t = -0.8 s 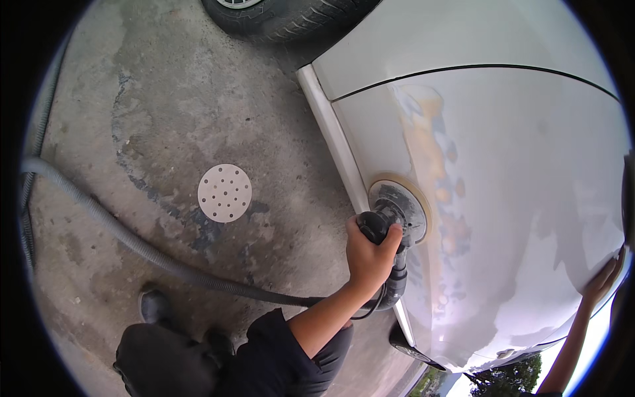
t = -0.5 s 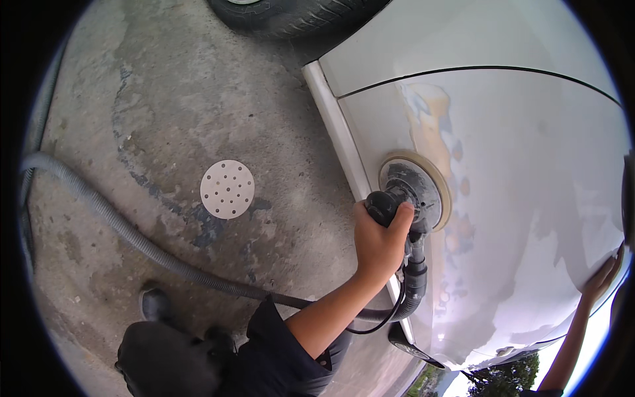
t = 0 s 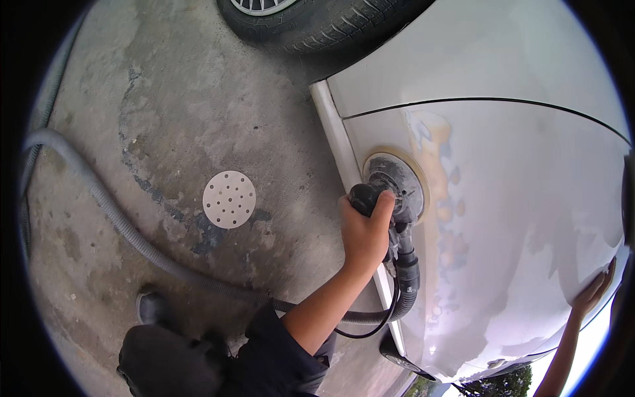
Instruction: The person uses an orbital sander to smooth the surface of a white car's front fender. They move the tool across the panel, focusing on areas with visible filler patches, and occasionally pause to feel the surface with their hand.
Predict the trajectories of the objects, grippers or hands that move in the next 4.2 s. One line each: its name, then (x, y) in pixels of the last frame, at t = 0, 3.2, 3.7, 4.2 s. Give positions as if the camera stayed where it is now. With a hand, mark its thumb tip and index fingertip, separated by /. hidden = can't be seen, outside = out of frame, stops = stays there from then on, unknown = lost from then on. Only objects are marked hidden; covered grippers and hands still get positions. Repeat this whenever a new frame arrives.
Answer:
orbital sander with hose: (388, 195) (384, 191) (381, 204) (388, 238)
left hand: (388, 190)/(368, 195) (378, 190)/(364, 192) (371, 200)/(362, 201) (381, 232)/(369, 229)

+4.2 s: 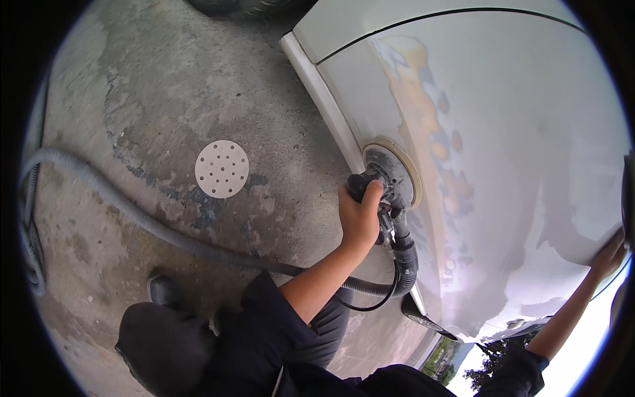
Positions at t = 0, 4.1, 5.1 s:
orbital sander with hose: (385, 184) (387, 163) (385, 154)
left hand: (375, 177)/(364, 177) (387, 174)/(369, 170) (385, 161)/(356, 152)

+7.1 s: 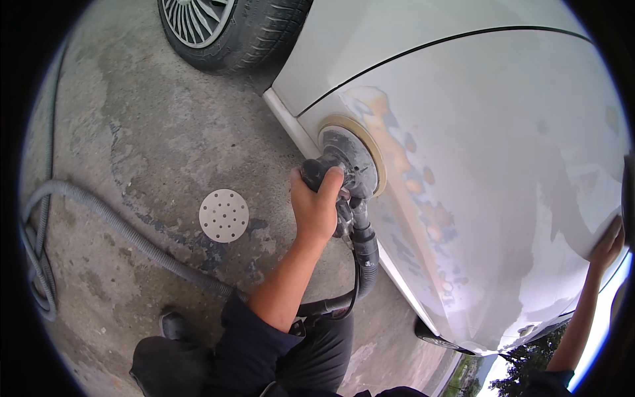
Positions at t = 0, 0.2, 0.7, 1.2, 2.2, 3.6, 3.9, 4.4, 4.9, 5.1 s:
orbital sander with hose: (342, 167) (346, 150) (358, 164) (354, 159) (356, 163) (361, 165) (363, 163) (342, 153) (335, 146) (339, 151)
left hand: (333, 162)/(320, 163) (347, 156)/(326, 156) (356, 167)/(333, 163) (350, 166)/(332, 163) (357, 173)/(336, 167) (358, 165)/(336, 163) (361, 165)/(338, 162) (343, 155)/(328, 158) (325, 144)/(318, 149) (330, 146)/(321, 150)

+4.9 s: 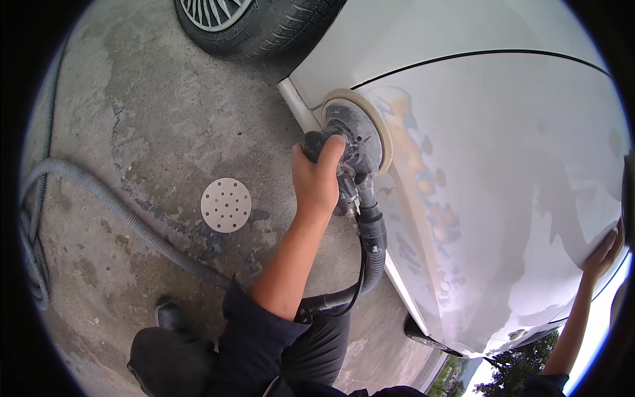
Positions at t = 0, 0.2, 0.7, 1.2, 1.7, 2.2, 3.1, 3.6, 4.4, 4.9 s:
orbital sander with hose: (347, 142) (351, 147) (350, 146) (366, 141) (370, 154) (359, 163) (355, 156) (366, 184) (360, 161) (380, 188)
left hand: (339, 139)/(329, 144) (344, 142)/(332, 145) (342, 141)/(330, 145) (367, 141)/(344, 141) (373, 156)/(347, 155) (354, 160)/(341, 165) (352, 157)/(340, 164) (358, 176)/(346, 178) (360, 167)/(345, 171) (380, 185)/(360, 185)

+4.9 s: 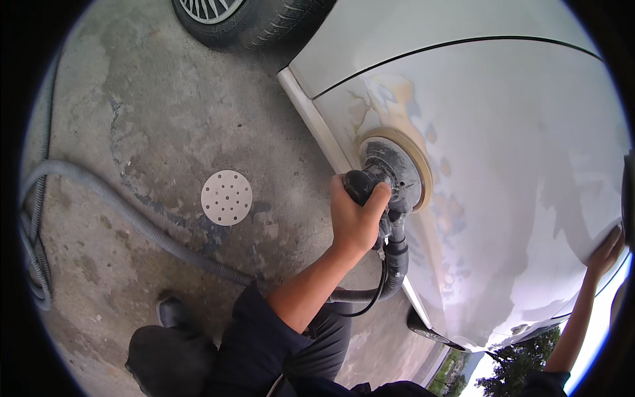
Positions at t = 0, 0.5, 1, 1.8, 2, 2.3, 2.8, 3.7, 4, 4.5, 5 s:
orbital sander with hose: (383, 179) (365, 135) (369, 144) (361, 133) (360, 132) (346, 132) (366, 133) (373, 157) (379, 160) (371, 134) (373, 148)
left hand: (382, 176)/(362, 175) (369, 142)/(345, 143) (371, 139)/(343, 139) (361, 131)/(339, 133) (358, 129)/(336, 132) (345, 130)/(326, 135) (373, 135)/(344, 134) (375, 156)/(348, 153) (383, 162)/(354, 157) (375, 135)/(348, 135) (380, 152)/(350, 149)

